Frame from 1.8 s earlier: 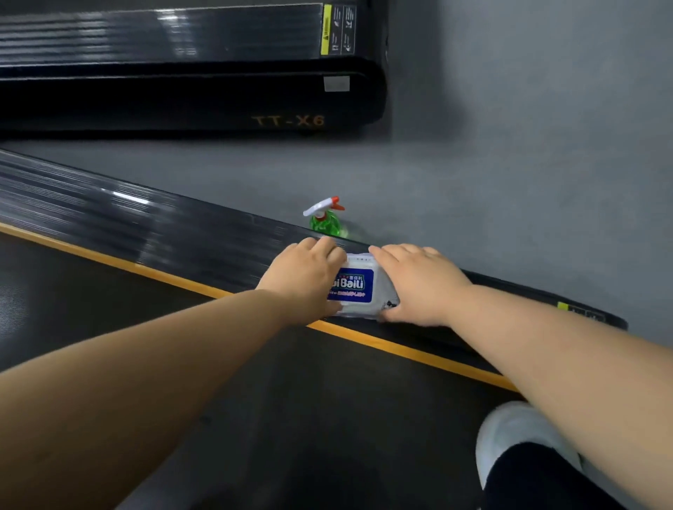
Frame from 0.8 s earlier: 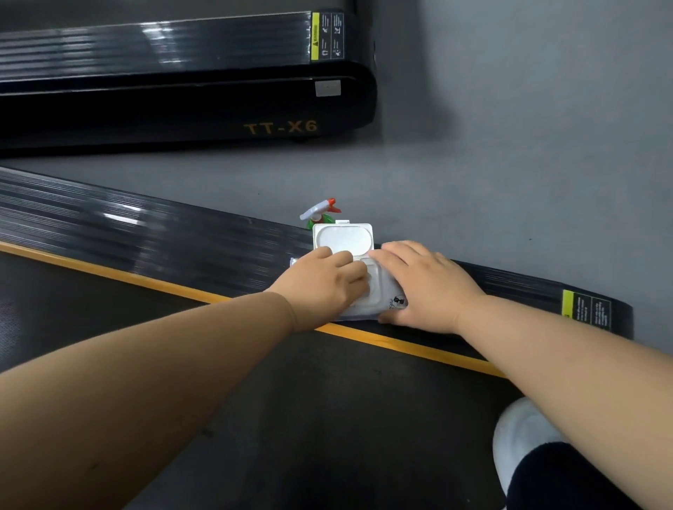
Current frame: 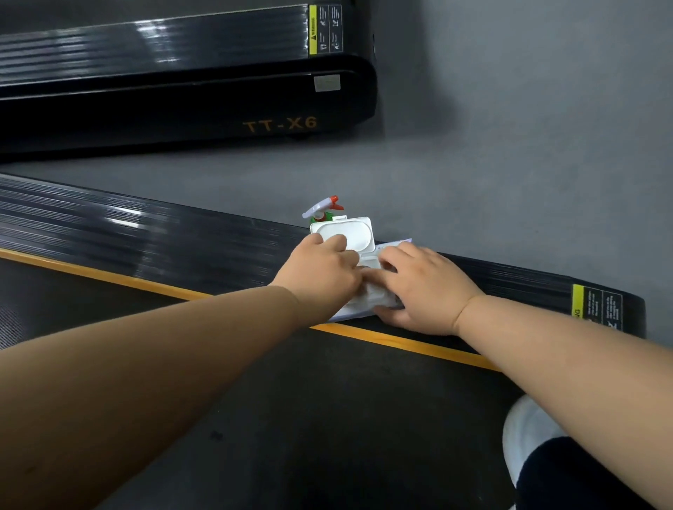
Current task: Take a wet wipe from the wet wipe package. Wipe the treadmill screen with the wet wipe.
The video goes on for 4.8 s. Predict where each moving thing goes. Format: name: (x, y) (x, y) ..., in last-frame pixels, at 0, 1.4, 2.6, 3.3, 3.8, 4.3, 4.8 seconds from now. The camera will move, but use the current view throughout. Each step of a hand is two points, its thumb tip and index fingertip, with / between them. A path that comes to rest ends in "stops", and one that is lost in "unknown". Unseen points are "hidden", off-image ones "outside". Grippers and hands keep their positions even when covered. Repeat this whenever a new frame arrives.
white wet wipe: hidden (415, 280) (394, 230) hidden hidden hidden hidden
left hand: (316, 297)/(327, 296) (342, 288)/(344, 267) (366, 292)/(362, 276) unknown
right hand: (378, 314)/(370, 278) (386, 238)/(395, 255) (381, 205)/(383, 200) unknown

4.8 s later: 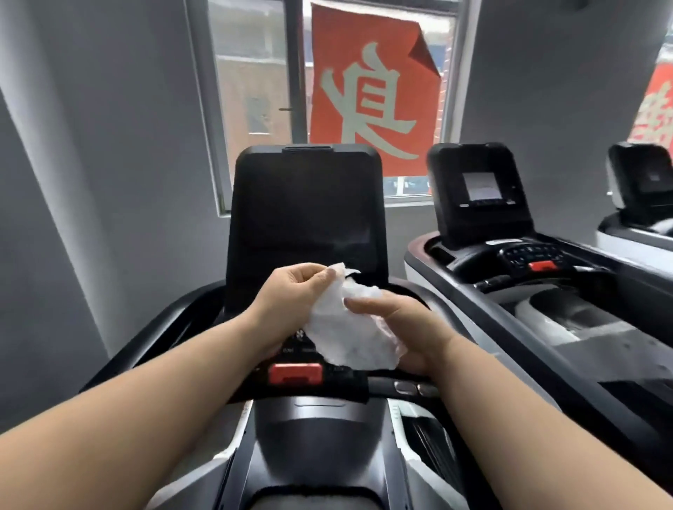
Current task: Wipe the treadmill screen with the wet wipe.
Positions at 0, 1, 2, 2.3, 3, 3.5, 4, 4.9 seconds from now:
white wet wipe: (349, 322) (288, 207) (374, 182) (360, 183) (361, 180) (346, 173) (338, 164) (345, 171)
left hand: (336, 267)/(343, 281) (275, 192)/(268, 191) (308, 183)/(316, 172) (311, 178)/(317, 170) (314, 182)/(317, 171) (309, 179)/(317, 171) (306, 178)/(313, 172) (336, 182)/(349, 171)
right hand: (340, 307)/(328, 306) (299, 192)/(291, 192) (377, 190)/(373, 180) (354, 196)/(356, 194) (341, 194)/(360, 180) (324, 189)/(339, 173) (322, 180)/(332, 163) (345, 184)/(344, 171)

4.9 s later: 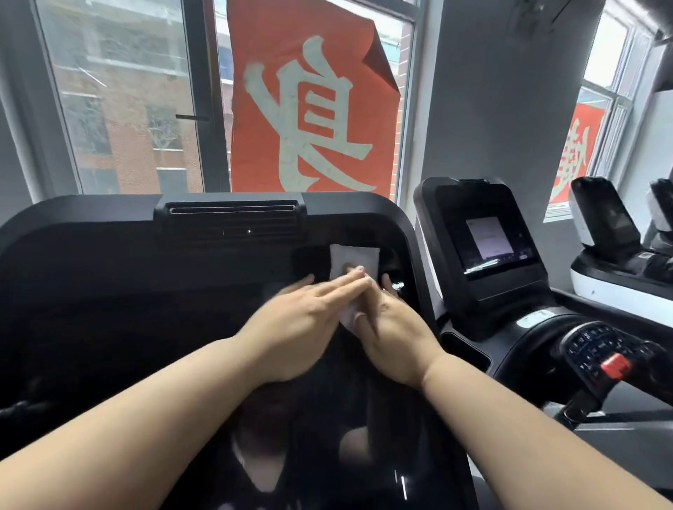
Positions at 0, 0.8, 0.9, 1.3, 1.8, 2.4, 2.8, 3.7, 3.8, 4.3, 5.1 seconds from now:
white wet wipe: (354, 273) (386, 293) (416, 363) (412, 327) (424, 394) (434, 420) (452, 491) (448, 442) (460, 501) (401, 454) (350, 408)
left hand: (335, 312)/(369, 276) (379, 308)/(385, 267) (406, 393)/(413, 353) (406, 346)/(405, 315) (412, 405)/(412, 356) (434, 431)/(420, 370) outside/(440, 443) (452, 459)/(436, 399) outside/(447, 460) (399, 484)/(411, 427) (342, 416)/(358, 365)
right hand: (355, 310)/(345, 267) (442, 333)/(429, 306) (437, 339)/(433, 307) (446, 345)/(429, 321) (452, 342)/(423, 326) (465, 376)/(428, 362) (471, 401)/(431, 385) (478, 432)/(437, 416) (479, 430)/(438, 417) (456, 396)/(422, 394) (445, 419)/(450, 384)

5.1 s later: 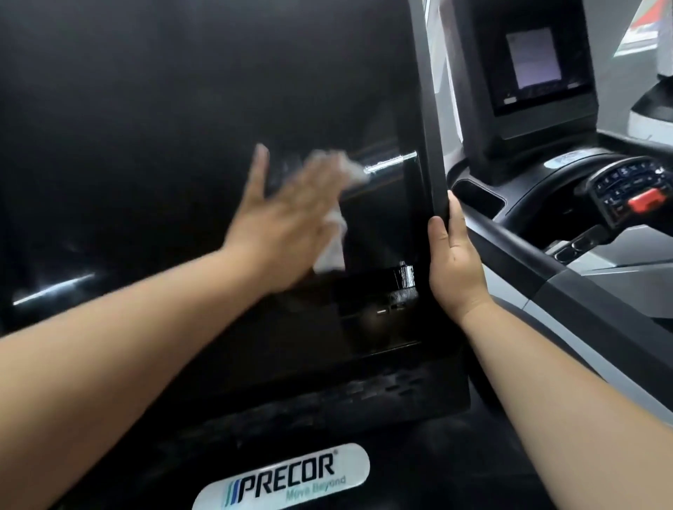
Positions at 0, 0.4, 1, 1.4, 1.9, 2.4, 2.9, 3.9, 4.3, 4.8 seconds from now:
white wet wipe: (334, 205) (362, 289) (340, 303) (294, 359) (328, 350) (384, 347) (410, 335) (351, 277) (346, 230) (325, 185)
left hand: (327, 215)/(341, 158) (351, 300)/(367, 255) (330, 315)/(334, 309) (239, 306)/(256, 287) (215, 299)/(229, 240) (214, 305)/(231, 238) (211, 311)/(229, 241) (199, 319)/(201, 259) (194, 318)/(197, 264) (156, 296)/(155, 241)
right hand: (435, 218)/(447, 189) (436, 219)/(448, 192) (425, 240)/(457, 207) (301, 375)/(304, 322) (363, 348)/(365, 350) (404, 327)/(402, 319) (423, 318)/(426, 313) (362, 263)/(356, 260) (350, 215)/(347, 209) (327, 198)/(325, 189)

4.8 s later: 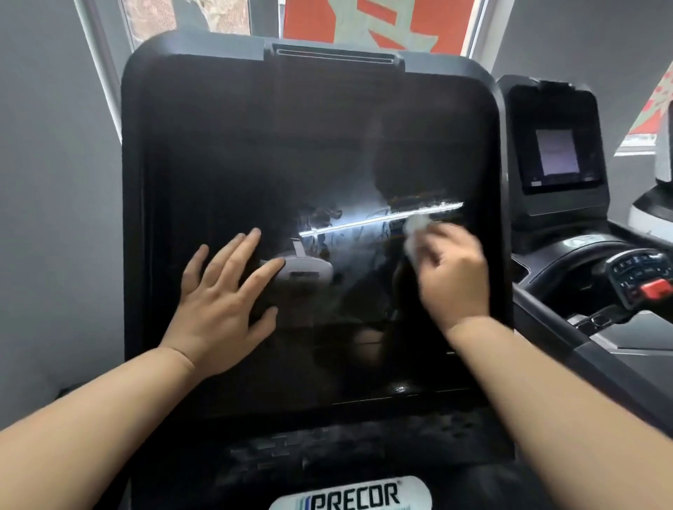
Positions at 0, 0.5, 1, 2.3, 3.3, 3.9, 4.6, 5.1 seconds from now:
white wet wipe: (416, 238) (386, 212) (407, 250) (379, 204) (393, 138) (399, 143) (421, 125) (479, 173)
left hand: (273, 309)/(275, 262) (283, 309)/(289, 265) (369, 299)/(378, 278) (378, 205)/(375, 209) (391, 159)/(396, 146) (392, 178)/(403, 137) (397, 141)/(429, 109) (466, 197)/(493, 170)
right hand: (417, 248)/(415, 241) (403, 239)/(389, 203) (431, 247)/(423, 228) (432, 243)/(422, 211) (447, 172)/(438, 134) (440, 149)/(427, 113) (492, 148)/(478, 118) (502, 164)/(504, 140)

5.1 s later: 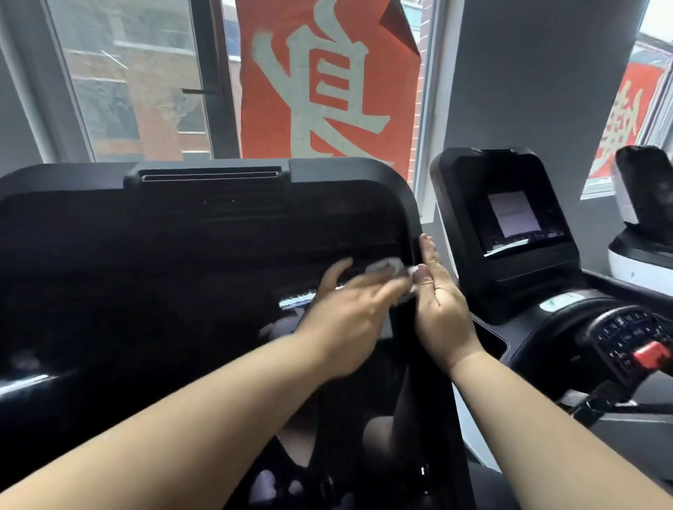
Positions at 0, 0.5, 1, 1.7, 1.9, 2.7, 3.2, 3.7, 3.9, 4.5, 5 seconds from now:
white wet wipe: (391, 282) (406, 354) (417, 485) (302, 480) (273, 337) (271, 486) (208, 504) outside outside outside outside
left hand: (379, 312)/(408, 276) (390, 389)/(418, 351) (380, 509)/(424, 481) (272, 486)/(308, 446) (280, 363)/(296, 312) outside/(277, 491) (198, 495)/(194, 490) outside/(107, 478) outside/(79, 474) outside outside
right hand: (419, 266)/(420, 238) (440, 328)/(428, 292) (463, 409)/(441, 370) (426, 431)/(410, 365) (434, 444)/(427, 371) outside/(439, 455) outside/(255, 458) outside outside outside outside

